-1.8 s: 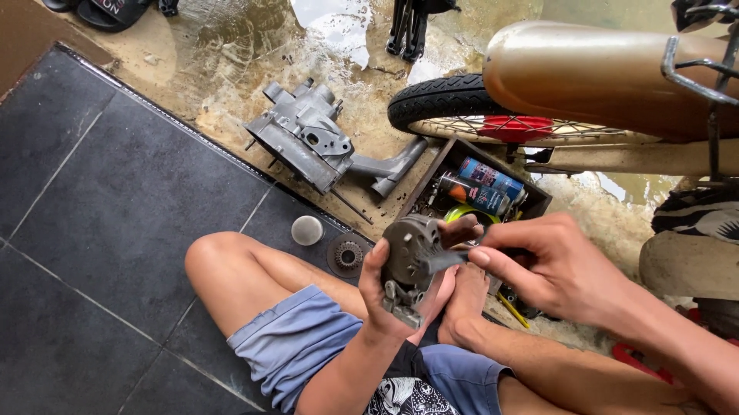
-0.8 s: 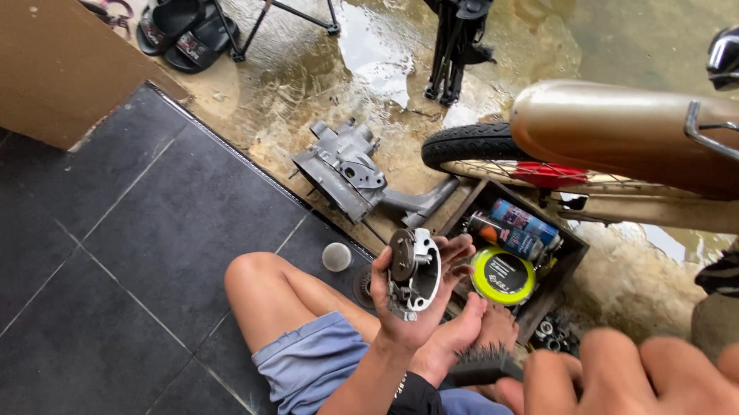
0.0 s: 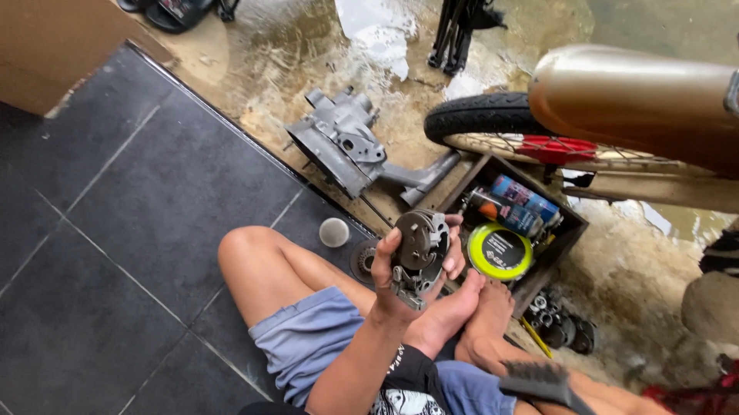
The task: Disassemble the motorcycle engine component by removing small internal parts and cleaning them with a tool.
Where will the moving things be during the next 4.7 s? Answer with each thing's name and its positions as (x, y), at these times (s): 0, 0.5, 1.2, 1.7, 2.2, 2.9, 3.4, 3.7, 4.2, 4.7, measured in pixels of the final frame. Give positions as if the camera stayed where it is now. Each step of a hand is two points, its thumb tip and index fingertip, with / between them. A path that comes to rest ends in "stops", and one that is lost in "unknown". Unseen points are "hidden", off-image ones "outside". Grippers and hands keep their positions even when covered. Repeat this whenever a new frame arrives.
metal gear selector housing with round disc: (418, 255) (430, 251) (421, 252) (429, 246) (438, 265) (436, 261) (422, 255) (416, 245) (379, 233) (372, 225)
dark-handled cleaning brush: (557, 393) (534, 242) (472, 259) (507, 266) (492, 283) (543, 247) (515, 257) (510, 237) (427, 248) (403, 252)
left hand: (395, 235)/(456, 216) (405, 228)/(448, 198) (385, 231)/(427, 210) (406, 241)/(425, 212) (419, 275)/(433, 231) (412, 249)/(439, 220) (400, 250)/(445, 230) (405, 260)/(420, 215) (378, 241)/(387, 207) (370, 235)/(380, 203)
right hand: (537, 302)/(548, 310) (558, 271)/(545, 246) (520, 303)/(481, 272) (549, 287)/(530, 264) (525, 288)/(528, 291) (569, 240)/(567, 241) (544, 260)/(546, 262) (543, 244)/(543, 244) (442, 284)/(437, 276) (416, 286)/(409, 276)

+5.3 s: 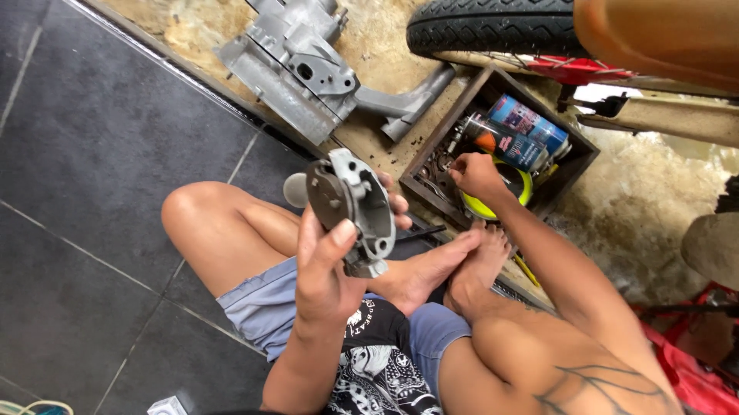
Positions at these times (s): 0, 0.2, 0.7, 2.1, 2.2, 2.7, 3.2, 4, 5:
metal gear selector housing with round disc: (350, 210) (373, 223) (426, 236) (428, 268) (425, 270) (449, 288) (469, 299) (455, 270) (436, 279)
thin metal pick tool: hidden hidden hidden hidden hidden hidden hidden (494, 330) (500, 374)
left hand: (353, 224)/(363, 175) (363, 230)/(384, 185) (409, 220)/(428, 195) (409, 276)/(432, 215) (428, 318)/(437, 217) (467, 346)/(457, 217) (423, 295)/(481, 221) (428, 258)/(471, 233) (398, 260)/(454, 233)
right hand: (451, 172)/(452, 171) (435, 163)/(450, 160) (442, 162)/(443, 162) (508, 349)/(467, 302) (512, 327)/(473, 288) (546, 313)/(494, 279) (540, 286)/(500, 234) (520, 363)/(479, 333) outside

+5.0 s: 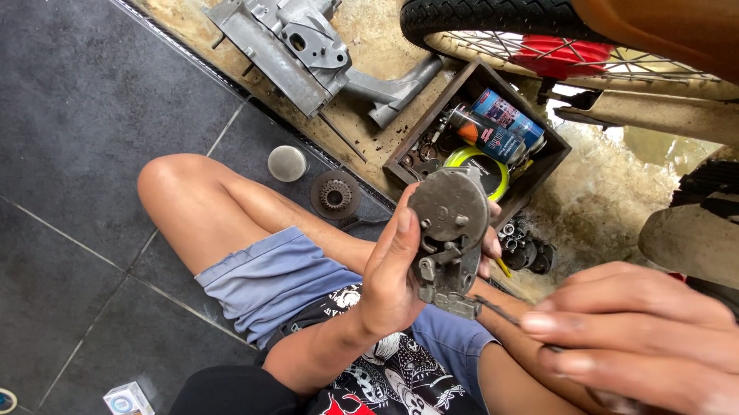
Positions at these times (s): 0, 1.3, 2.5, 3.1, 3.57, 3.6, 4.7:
metal gear selector housing with round disc: (448, 234) (466, 212) (409, 207) (362, 193) (357, 197) (358, 198) (420, 224)
thin metal pick tool: (510, 319) hidden hidden (420, 174) (423, 177) (424, 177) (470, 264)
left hand: (413, 213)/(464, 192) (433, 208)/(461, 186) (365, 191)/(447, 175) (318, 183)/(383, 152) (312, 186)/(376, 153) (313, 186)/(378, 155) (380, 212)/(444, 186)
right hand: (588, 396)/(543, 359) (481, 296)/(484, 291) (497, 150)/(490, 148) (416, 150)/(418, 149) (426, 151)/(427, 157) (424, 153)/(425, 157) (503, 265)/(490, 256)

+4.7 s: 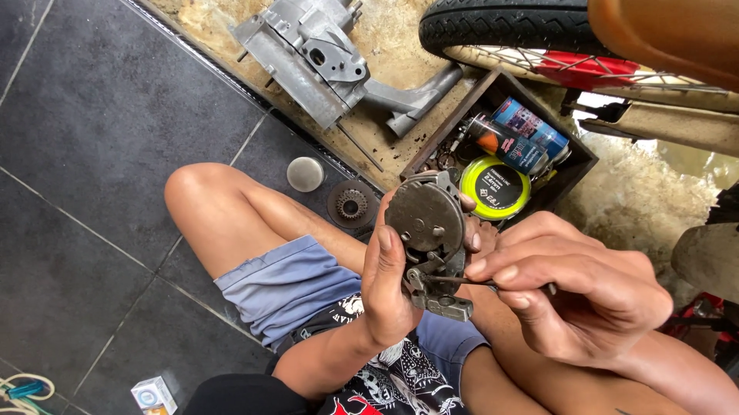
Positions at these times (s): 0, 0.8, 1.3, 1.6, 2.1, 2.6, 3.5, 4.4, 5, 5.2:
metal gear selector housing with round disc: (428, 240) (398, 220) (375, 211) (377, 206) (397, 225) (408, 241) (413, 236) (402, 221) (402, 228) (400, 229)
thin metal pick tool: (476, 282) (440, 194) (434, 178) (440, 181) (438, 205) (432, 290) (446, 278) (462, 250) (440, 284) (440, 284)
left hand: (387, 228)/(454, 202) (355, 208)/(432, 185) (336, 201)/(399, 170) (339, 197)/(395, 162) (352, 207)/(436, 188) (363, 224)/(416, 175) (369, 219)/(423, 171) (365, 213)/(403, 162) (361, 220)/(405, 172) (361, 221)/(404, 169)
right hand: (509, 286)/(498, 275) (505, 143)/(500, 140) (430, 161)/(428, 156) (449, 158)/(447, 160) (597, 179)/(561, 193) (466, 326)/(454, 302) (496, 296)/(469, 295) (516, 220)/(496, 229) (470, 309)/(463, 293) (468, 305)/(456, 293)

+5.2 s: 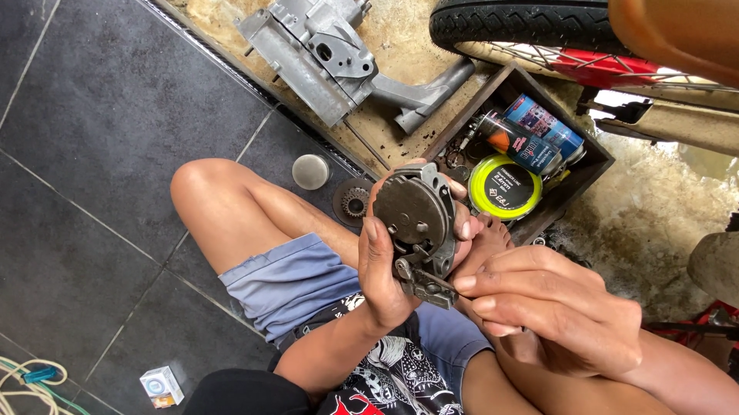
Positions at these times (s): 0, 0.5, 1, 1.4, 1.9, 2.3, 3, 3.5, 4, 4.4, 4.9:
metal gear selector housing with round disc: (415, 232) (414, 240) (405, 226) (397, 227) (401, 226) (387, 215) (396, 217) (389, 213) (399, 224) (409, 233) (413, 225)
thin metal pick tool: (455, 292) (448, 299) (424, 283) (451, 298) (556, 196) (448, 169) (446, 155) (446, 161) (525, 234) (453, 283) (448, 266)
left hand: (374, 223)/(419, 170) (370, 230)/(416, 176) (370, 230)/(394, 173) (355, 230)/(388, 175) (352, 205)/(445, 196) (351, 201)/(402, 167) (362, 205)/(421, 177) (361, 208)/(403, 167) (369, 218)/(416, 171) (379, 237)/(418, 184) (378, 217)/(405, 164)
right hand: (484, 315)/(472, 301) (486, 332)/(466, 308) (454, 397)/(430, 314) (483, 371)/(469, 323) (629, 192)/(594, 205) (458, 156)/(454, 152) (455, 145)/(447, 142) (454, 152)/(450, 146) (599, 239)/(582, 232) (497, 325)/(483, 304) (499, 305)/(473, 280)

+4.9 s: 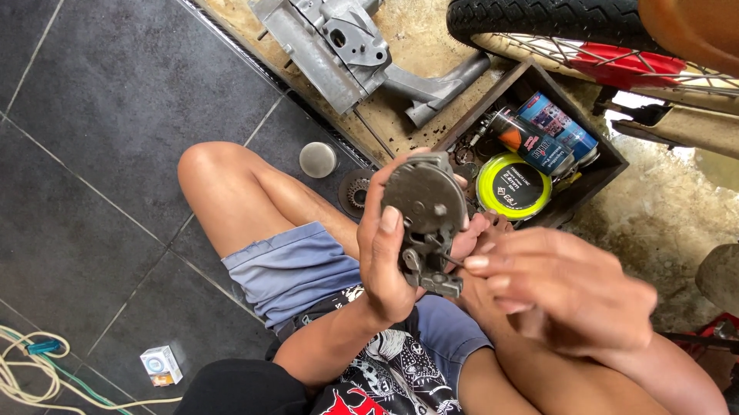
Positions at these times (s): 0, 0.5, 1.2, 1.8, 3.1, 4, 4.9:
metal gear selector housing with round disc: (426, 220) (436, 211) (450, 236) (450, 236) (447, 236) (447, 222) (448, 218)
thin metal pick tool: (461, 264) (471, 242) (477, 285) (489, 286) (461, 296) (471, 281) (492, 278)
left hand: (392, 210)/(421, 158) (406, 193)/(438, 169) (417, 213)/(474, 172) (420, 216)/(472, 171) (407, 213)/(467, 175) (407, 196)/(495, 198) (413, 204)/(484, 186)
right hand: (512, 306)/(486, 279) (529, 254)/(506, 248) (527, 322)/(518, 300) (527, 305)/(514, 285) (497, 352)/(482, 317) (497, 328)/(490, 304) (534, 318)/(529, 297)

